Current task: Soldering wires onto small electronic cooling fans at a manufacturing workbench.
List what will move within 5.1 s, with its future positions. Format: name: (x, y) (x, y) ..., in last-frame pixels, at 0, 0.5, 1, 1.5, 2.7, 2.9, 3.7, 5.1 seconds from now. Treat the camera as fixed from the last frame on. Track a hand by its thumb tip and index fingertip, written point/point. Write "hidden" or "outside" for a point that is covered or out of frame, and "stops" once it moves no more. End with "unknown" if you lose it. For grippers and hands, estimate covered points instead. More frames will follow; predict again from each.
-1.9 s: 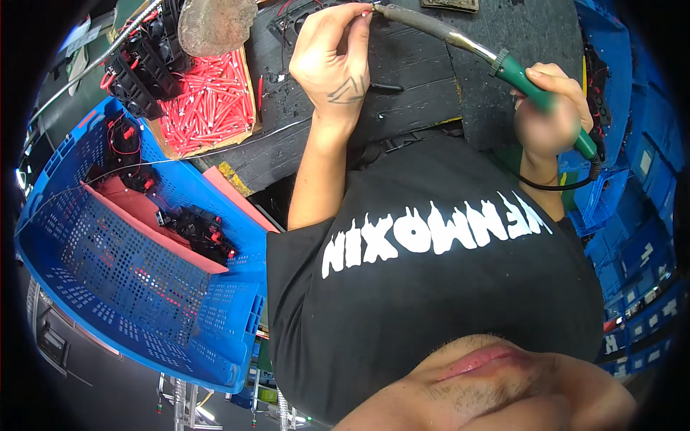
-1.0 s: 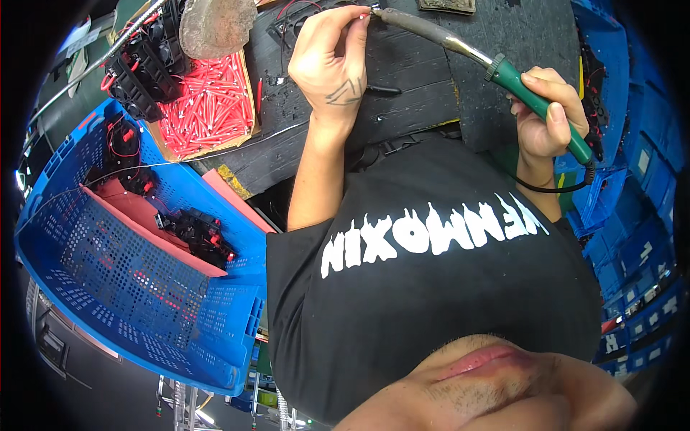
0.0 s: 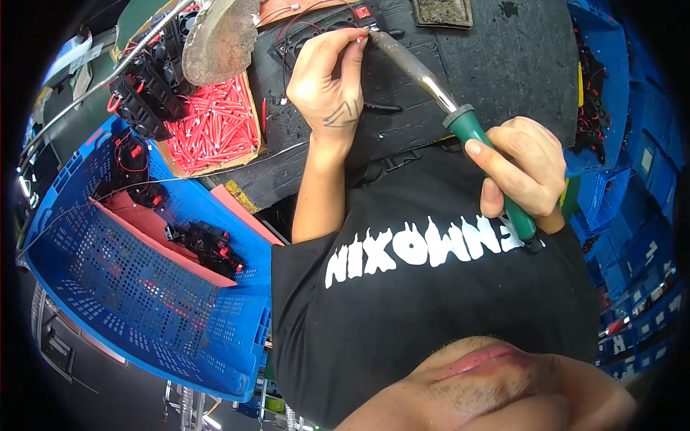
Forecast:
green-handled soldering iron: (459, 117) (462, 112) (497, 102) (509, 98) (532, 80) (532, 79) (533, 74) (526, 70)
short thick red wire: (359, 40) (359, 40) (358, 39) (357, 38) (361, 29) (361, 25) hidden (363, 12)
left hand: (358, 40)/(358, 32) (358, 39)/(357, 31) (358, 38)/(356, 31) (357, 40)/(355, 31) (358, 26)/(352, 21) (352, 14)/(346, 12) (368, 13)/(354, 3) (370, 10)/(365, 12)
right hand: (487, 171)/(474, 141) (492, 164)/(482, 134) (543, 156)/(525, 117) (563, 150)/(538, 110) (587, 126)/(559, 88) (587, 126)/(558, 87) (587, 119)/(559, 81) (579, 114)/(551, 76)

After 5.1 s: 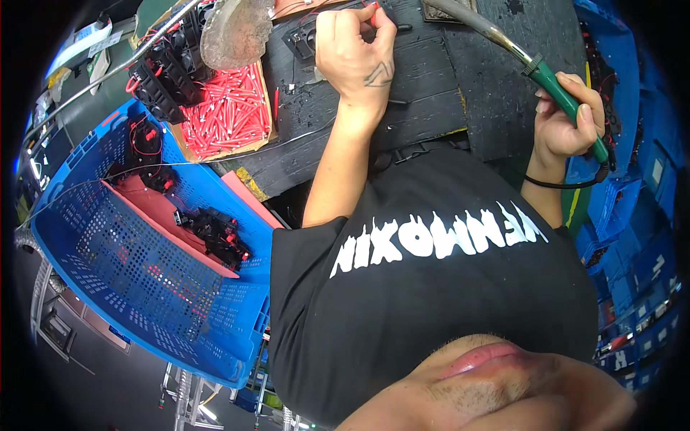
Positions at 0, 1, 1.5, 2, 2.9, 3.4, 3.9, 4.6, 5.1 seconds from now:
green-handled soldering iron: (534, 66) (536, 50) (547, 56) (547, 58) (541, 52) stops
long silver solder wire: (221, 157) (217, 160) (228, 120) (229, 128) (228, 129) (229, 134) stops
short thick red wire: (374, 5) (396, 19) stops
left hand: (382, 5)/(377, 6) (326, 134)/(321, 121) (339, 48)/(352, 21) (340, 49)/(352, 22) (342, 47)/(357, 19) (343, 46)/(358, 18) (345, 50)/(357, 19) (358, 49)/(366, 19) (353, 50)/(363, 19)
right hand: (587, 110)/(559, 72) (587, 74)/(555, 48) (598, 85)/(569, 55) (597, 81)/(567, 57) (589, 69)/(561, 51) stops

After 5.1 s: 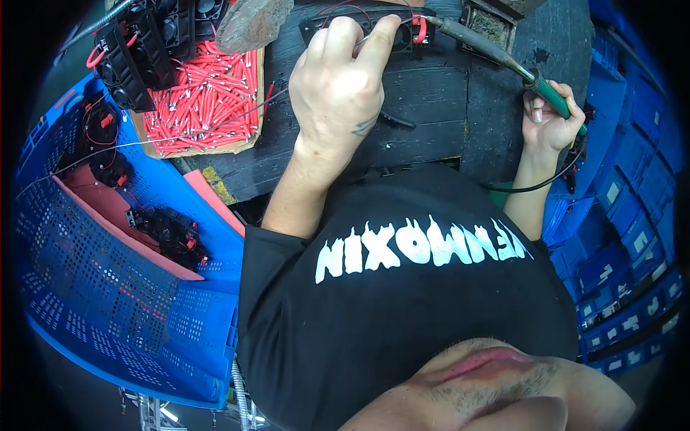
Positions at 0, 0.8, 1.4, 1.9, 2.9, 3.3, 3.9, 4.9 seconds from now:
green-handled soldering iron: (534, 80) (545, 123) (533, 108) (530, 104) (566, 114) (563, 105) (557, 113) (551, 117)
long silver solder wire: (218, 128) (228, 139) (231, 134) (233, 132) (215, 152) (198, 147) stops
black dual-fan module: (367, 27) (367, 27) (367, 27) (367, 27) (367, 27) (367, 27) (378, 21) (140, 98)
short thick red wire: (423, 30) (423, 30) (423, 30) (423, 30) (423, 30) (423, 30) (419, 22) (119, 84)
left hand: (367, 48)/(391, 21) (382, 57)/(367, 14) (371, 58)/(364, 11) (371, 57)/(364, 11) (374, 102)/(374, 66) (289, 104)/(283, 94) (360, 47)/(376, 9) (158, 115)/(125, 114)
right hand: (573, 104)/(552, 86) (591, 173)/(569, 134) (587, 158)/(560, 118) (589, 156)/(565, 112) (605, 155)/(584, 123) (599, 143)/(583, 115) (583, 143)/(572, 119) (579, 148)/(568, 124)

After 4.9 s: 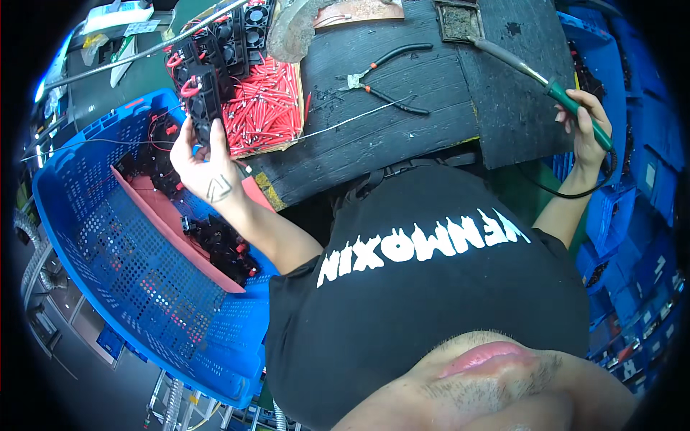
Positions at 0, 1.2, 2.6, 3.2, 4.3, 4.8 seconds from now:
green-handled soldering iron: (551, 87) (577, 112) (593, 71) (584, 48) (582, 90) (576, 92)
black dual-fan module: (203, 106) (243, 47) (250, 46) stops
black dual-fan module: hidden hidden hidden (216, 230) (303, 104) (325, 99)
left hand: (217, 122)/(189, 120) (266, 54)/(230, 56) (264, 90)/(253, 84) (234, 230)/(225, 234) (303, 117)/(294, 94) (312, 105)/(315, 90)
right hand: (584, 105)/(569, 88) (588, 151)/(590, 150) (628, 114)/(614, 90) (627, 95)/(606, 69) (616, 136)/(605, 110) (609, 136)/(598, 111)

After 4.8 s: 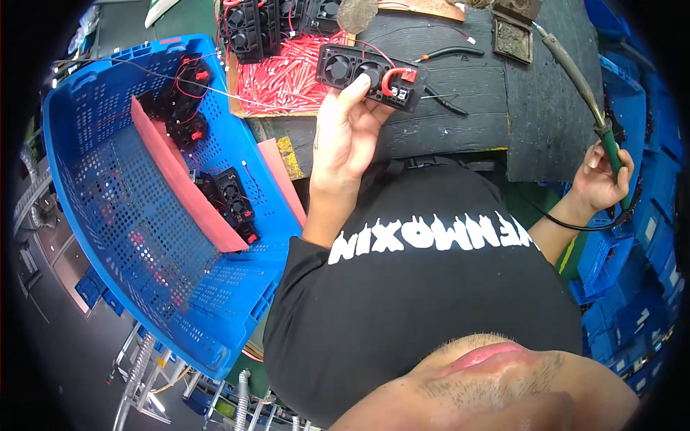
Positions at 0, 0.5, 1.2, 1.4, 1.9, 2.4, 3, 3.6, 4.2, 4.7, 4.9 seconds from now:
green-handled soldering iron: (604, 129) (603, 121) (601, 116) (603, 116) (607, 117) (615, 101) (610, 100) (597, 118) stops
black dual-fan module: (370, 77) (370, 78) (285, 6) outside outside (302, 6) stops
black dual-fan module: (236, 204) (236, 204) (236, 204) (236, 204) (236, 204) (236, 204) (187, 195) (412, 65) (431, 53) (432, 64) (428, 75)
left hand: (360, 78)/(365, 65) (331, 76)/(364, 60) outside outside outside (237, 151)/(214, 150) (179, 190)/(165, 190) (385, 58)/(372, 44) (436, 72)/(450, 39) (424, 87)/(440, 41) (427, 93)/(442, 42)
right hand: (626, 177)/(620, 151) (627, 168)/(619, 143) (625, 163)/(617, 139) (626, 165)/(618, 141) (629, 161)/(622, 137) (640, 151)/(630, 127) (636, 148)/(627, 125) (622, 163)/(615, 137) (620, 160)/(613, 136) stops

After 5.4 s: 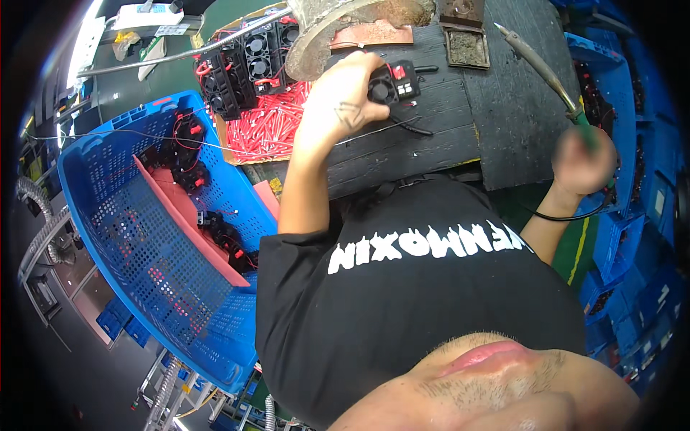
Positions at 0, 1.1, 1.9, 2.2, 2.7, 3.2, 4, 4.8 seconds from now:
green-handled soldering iron: (577, 113) (558, 115) (528, 100) (517, 99) (508, 98) (504, 100) (496, 103) (504, 107)
long silver solder wire: (246, 153) (261, 154) (279, 164) (281, 166) (282, 166) (282, 165) (284, 163) (275, 156)
black dual-fan module: (372, 86) (374, 68) stops
left hand: (382, 104)/(376, 65) (384, 144)/(384, 127) (390, 104)/(393, 84) (390, 109)/(394, 86) (391, 109)/(393, 87) (393, 107)/(396, 86) (398, 105)/(399, 83) (386, 104)/(382, 84)
right hand: (606, 151)/(595, 129) (601, 143)/(582, 122) (575, 125)/(554, 106) (565, 118)/(544, 102) (557, 114)/(536, 100) (550, 121)/(533, 106) (541, 131)/(526, 112) (549, 137)/(531, 116)

